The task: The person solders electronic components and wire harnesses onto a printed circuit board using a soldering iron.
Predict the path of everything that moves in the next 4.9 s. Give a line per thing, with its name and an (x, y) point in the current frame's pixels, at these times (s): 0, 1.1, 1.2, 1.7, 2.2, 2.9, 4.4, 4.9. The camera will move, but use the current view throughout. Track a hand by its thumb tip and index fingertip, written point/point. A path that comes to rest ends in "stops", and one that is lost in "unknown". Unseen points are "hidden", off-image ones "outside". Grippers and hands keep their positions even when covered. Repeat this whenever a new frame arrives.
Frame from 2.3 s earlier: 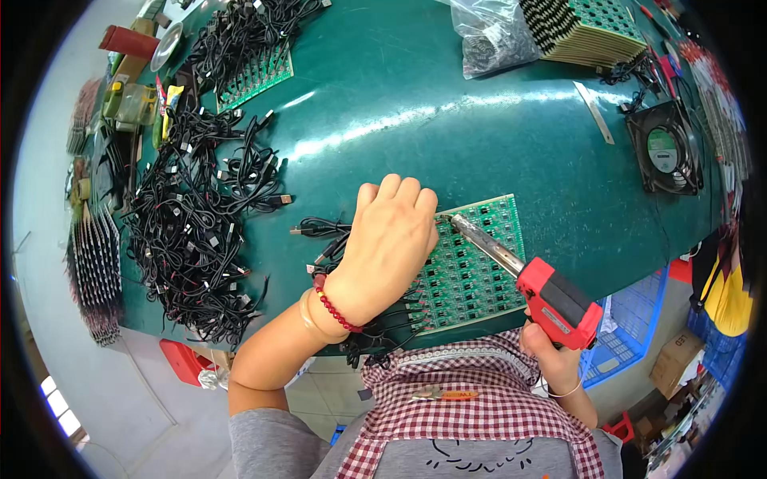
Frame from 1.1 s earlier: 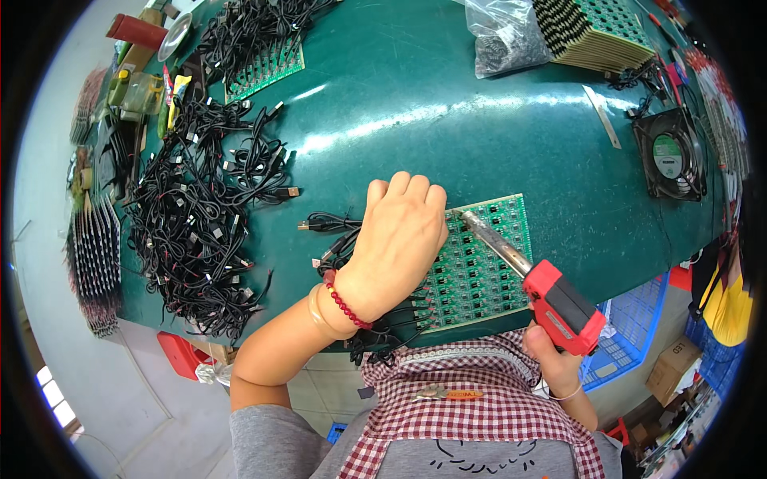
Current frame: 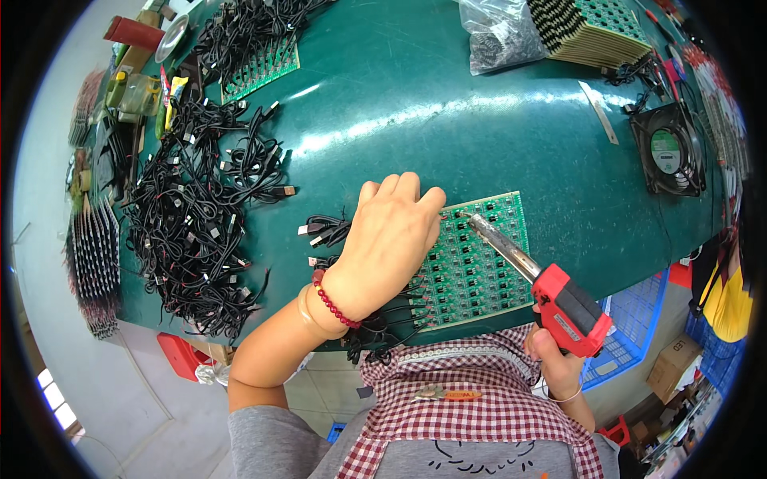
red soldering gun: (558, 299) (549, 301) (545, 302) (548, 305) (553, 305) (597, 288) (621, 284) (543, 261)
bundled black USB cable: (331, 225) (339, 222) (337, 222) (354, 200) (354, 195) (363, 192) stops
left hand: (430, 217)/(426, 214) (430, 217)/(435, 211) (431, 217)/(434, 211) (433, 216)/(432, 211) (433, 215)/(430, 210) (364, 166)/(361, 150) (291, 160)/(298, 166) (457, 314)/(448, 321)
right hand: (534, 334)/(541, 306) (524, 335)/(529, 314) (521, 336)/(526, 317) (523, 337)/(530, 313) (524, 336)/(531, 311) (573, 315)/(572, 288) (587, 316)/(589, 283) (492, 307)/(501, 292)

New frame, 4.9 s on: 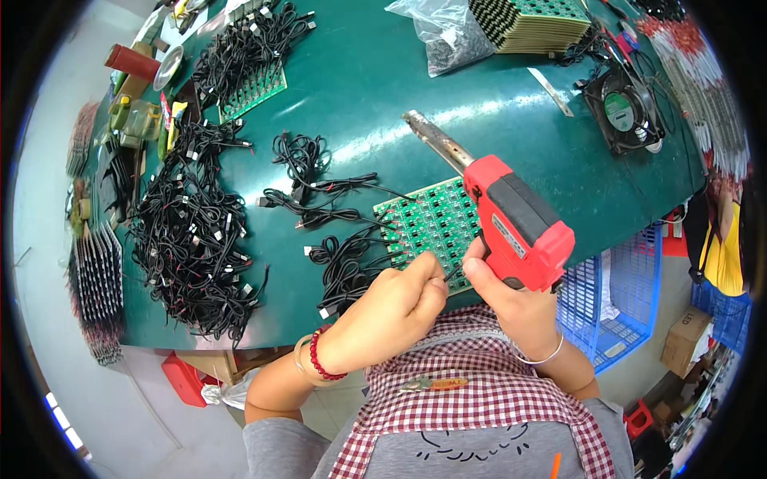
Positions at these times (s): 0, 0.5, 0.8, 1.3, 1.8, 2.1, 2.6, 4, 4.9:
red soldering gun: (506, 216) (508, 219) (509, 218) (495, 212) (566, 240) (541, 264) (531, 266) (536, 273) (545, 266)
left hand: (438, 279)/(431, 288) (447, 286)/(440, 289) (450, 284)/(443, 285) (446, 269)/(437, 271) (410, 215)/(404, 213) (410, 211)/(402, 209) (407, 209)/(397, 213) (413, 211)/(404, 208) (410, 211)/(401, 207)
right hand: (468, 265)/(473, 250) (474, 275)/(478, 257) (472, 281)/(482, 237) (464, 268)/(466, 256) (546, 278)/(545, 248) (526, 298)/(529, 276) (513, 305)/(515, 284) (518, 310)/(521, 289) (526, 299)/(527, 278)

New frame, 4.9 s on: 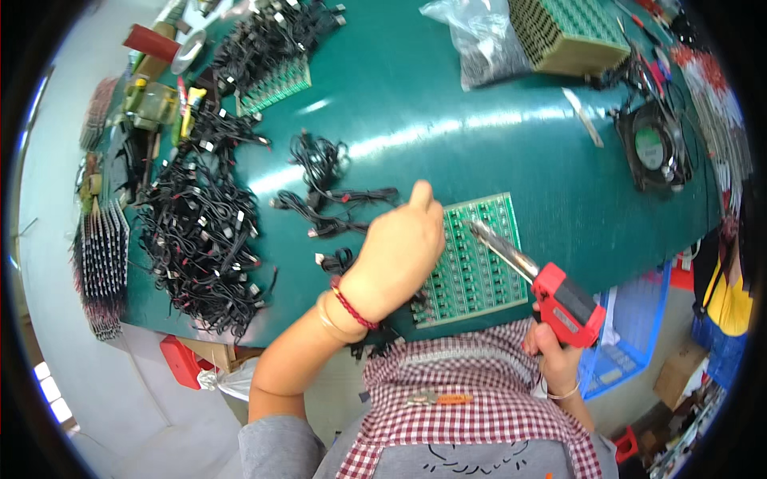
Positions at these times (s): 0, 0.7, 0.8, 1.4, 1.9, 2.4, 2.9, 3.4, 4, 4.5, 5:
red soldering gun: (557, 297) (582, 279) (592, 277) (613, 285) (612, 282) (534, 261) (533, 262) (531, 260) (531, 260) (535, 262) (541, 259)
bundled black USB cable: (395, 321) (382, 280) (380, 274) (367, 234) stops
bundled black USB cable: hidden (318, 168) (318, 168) (323, 166) (320, 209) (452, 319) (443, 325) (455, 319) (446, 327) (451, 323) (427, 330)
left hand: (432, 228)/(423, 224) (417, 289)/(413, 261) (422, 287)/(426, 261) (325, 202)/(332, 196) (339, 186)/(333, 190) (468, 306)/(460, 311) (466, 308)/(459, 312) (469, 315)/(461, 313) (468, 317)/(456, 318) (469, 315)/(461, 318) (453, 284)/(445, 283)
right hand: (535, 328)/(538, 306) (563, 302)/(563, 286) (570, 303)/(570, 285) (591, 309)/(588, 289) (567, 316)/(578, 281) (489, 307)/(502, 285) (488, 311)/(495, 293) (489, 313)/(496, 300) (486, 317)/(492, 300) (489, 314)/(495, 301) (500, 302)/(503, 292)

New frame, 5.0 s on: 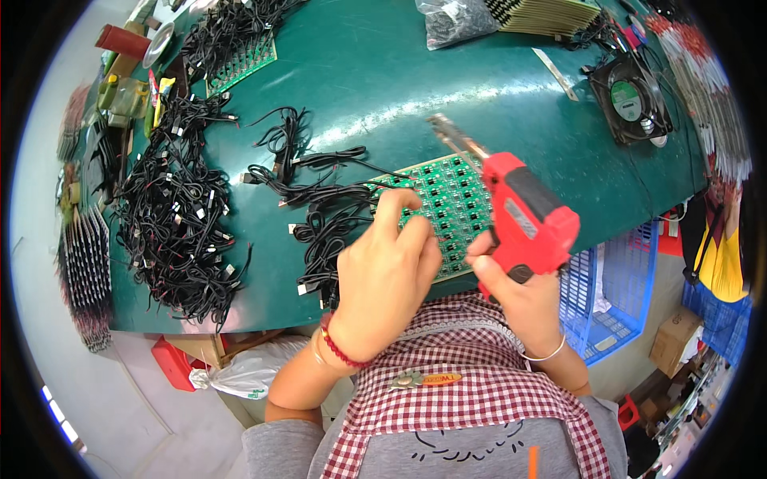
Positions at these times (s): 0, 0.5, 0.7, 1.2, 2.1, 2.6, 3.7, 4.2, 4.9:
red soldering gun: (521, 206) (545, 257) (535, 257) (528, 261) (545, 258) (530, 262) (538, 260) (548, 264) (536, 269)
bundled black USB cable: (405, 292) (385, 302) (384, 301) (382, 301) hidden hidden hidden hidden (375, 304)
left hand: (429, 242)/(420, 241) (405, 199)/(398, 198) (403, 197)/(396, 193) (404, 198)/(398, 190) (405, 198)/(399, 192) (405, 199)/(400, 194) (405, 199)/(400, 195) (404, 198)/(398, 190) (407, 201)/(404, 194)
right hand: (481, 256)/(484, 245) (522, 301)/(525, 277) (514, 300)/(517, 278) (509, 299)/(513, 278) (522, 295)/(527, 269) (512, 297)/(517, 284) (519, 296)/(521, 280) (525, 298)/(526, 278) (518, 302)/(518, 289)

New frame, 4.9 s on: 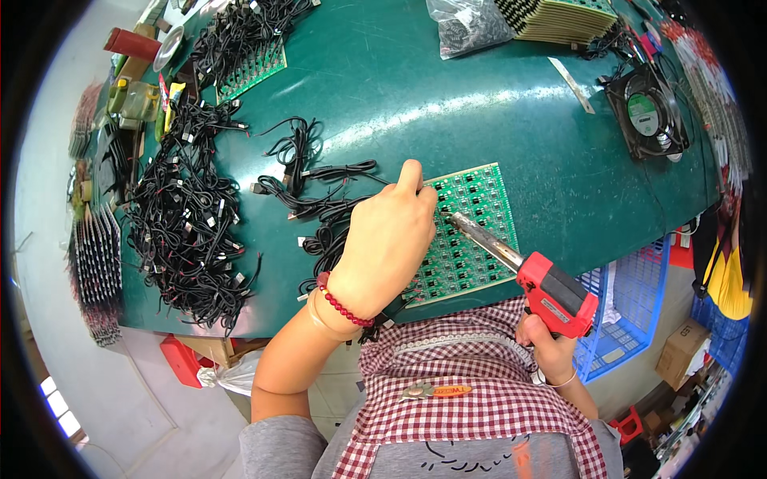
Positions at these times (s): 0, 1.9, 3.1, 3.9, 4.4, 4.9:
red soldering gun: (546, 286) (535, 292) (718, 250) (705, 263) (699, 261) (669, 239)
bundled black USB cable: (297, 145) (297, 145) (310, 124) (319, 129) (284, 157) (372, 223)
left hand: (419, 215)/(417, 208) (418, 215)/(412, 207) (342, 170)/(342, 153) (320, 129)/(318, 123) (278, 94)/(293, 91) (402, 164)/(408, 183)
right hand: (526, 319)/(527, 306) (513, 324)/(517, 312) (700, 244)/(700, 231) (688, 261)/(691, 243) (682, 260)/(682, 242) (626, 262)/(637, 225)

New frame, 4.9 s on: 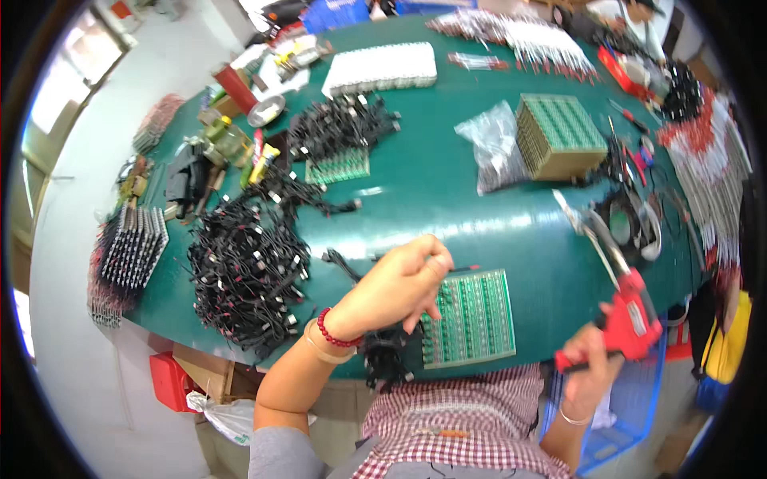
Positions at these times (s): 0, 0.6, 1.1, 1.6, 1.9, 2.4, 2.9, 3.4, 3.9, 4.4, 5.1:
red soldering gun: (629, 309) (532, 306) (527, 308) (531, 307) (558, 340) (535, 364) (540, 365) (536, 366) (541, 367) (535, 368) (547, 366)
bundled black USB cable: (413, 299) (456, 359) (456, 362) (441, 337) hidden hidden hidden hidden hidden hidden hidden
left hand: (446, 259)/(446, 272) (481, 348)/(476, 348) (473, 354)/(469, 350) (454, 327)/(452, 325) (445, 310)/(442, 308) stops
right hand: (593, 330)/(605, 305) (496, 343)/(500, 335) (489, 353)/(504, 318) (494, 341)/(498, 333) (538, 368)/(541, 349) (515, 391)/(520, 375) (518, 392)/(522, 377) (516, 391)/(521, 378) (518, 394)/(523, 380) (511, 397)/(517, 380) (525, 389)/(531, 371)

